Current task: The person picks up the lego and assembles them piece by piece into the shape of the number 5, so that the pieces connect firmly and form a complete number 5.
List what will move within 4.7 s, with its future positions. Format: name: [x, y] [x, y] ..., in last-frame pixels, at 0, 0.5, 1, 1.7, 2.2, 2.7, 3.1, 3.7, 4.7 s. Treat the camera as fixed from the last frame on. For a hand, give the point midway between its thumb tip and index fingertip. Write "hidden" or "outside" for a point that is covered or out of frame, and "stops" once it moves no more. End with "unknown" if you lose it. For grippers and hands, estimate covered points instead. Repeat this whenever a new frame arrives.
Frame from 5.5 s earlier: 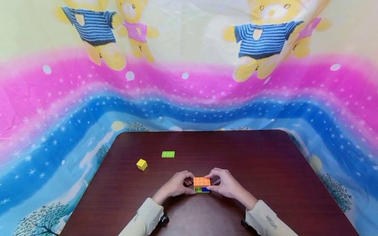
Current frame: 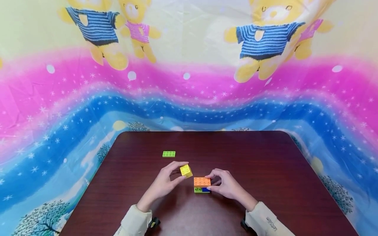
yellow square lego brick: [186, 171] [192, 175] [196, 177] stops
left hand: [190, 172] [197, 176] [200, 178] stops

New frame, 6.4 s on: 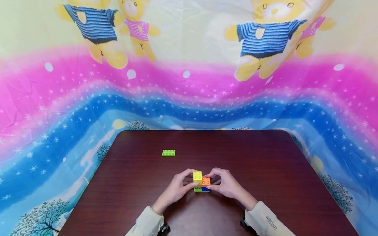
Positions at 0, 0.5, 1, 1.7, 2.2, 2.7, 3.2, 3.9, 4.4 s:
left hand: [201, 179] [200, 179] [183, 162] [167, 149] [170, 154] stops

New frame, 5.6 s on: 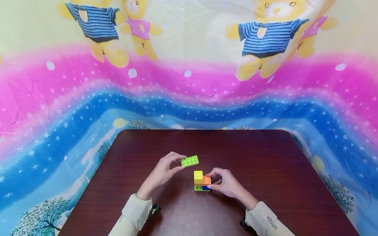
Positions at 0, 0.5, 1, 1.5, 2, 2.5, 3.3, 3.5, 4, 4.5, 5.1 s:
lime green flat lego plate: [190, 161] [195, 165] [201, 170] [203, 173] stops
left hand: [187, 164] [192, 167] [198, 172] [201, 174] stops

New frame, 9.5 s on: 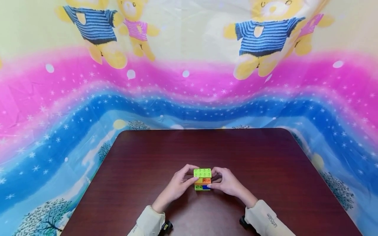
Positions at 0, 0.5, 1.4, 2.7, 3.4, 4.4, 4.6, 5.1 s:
yellow square lego brick: [200, 180] [200, 176] [197, 158] [197, 150] stops
lime green flat lego plate: [203, 173] [203, 168] [200, 151] [200, 145] [200, 147] stops
orange, blue and green lego stack: [203, 184] [203, 181] [202, 168] [202, 162] stops
left hand: [201, 175] [201, 170] [198, 151] [198, 145] [197, 148] stops
right hand: [210, 183] [210, 179] [207, 162] [207, 155] stops

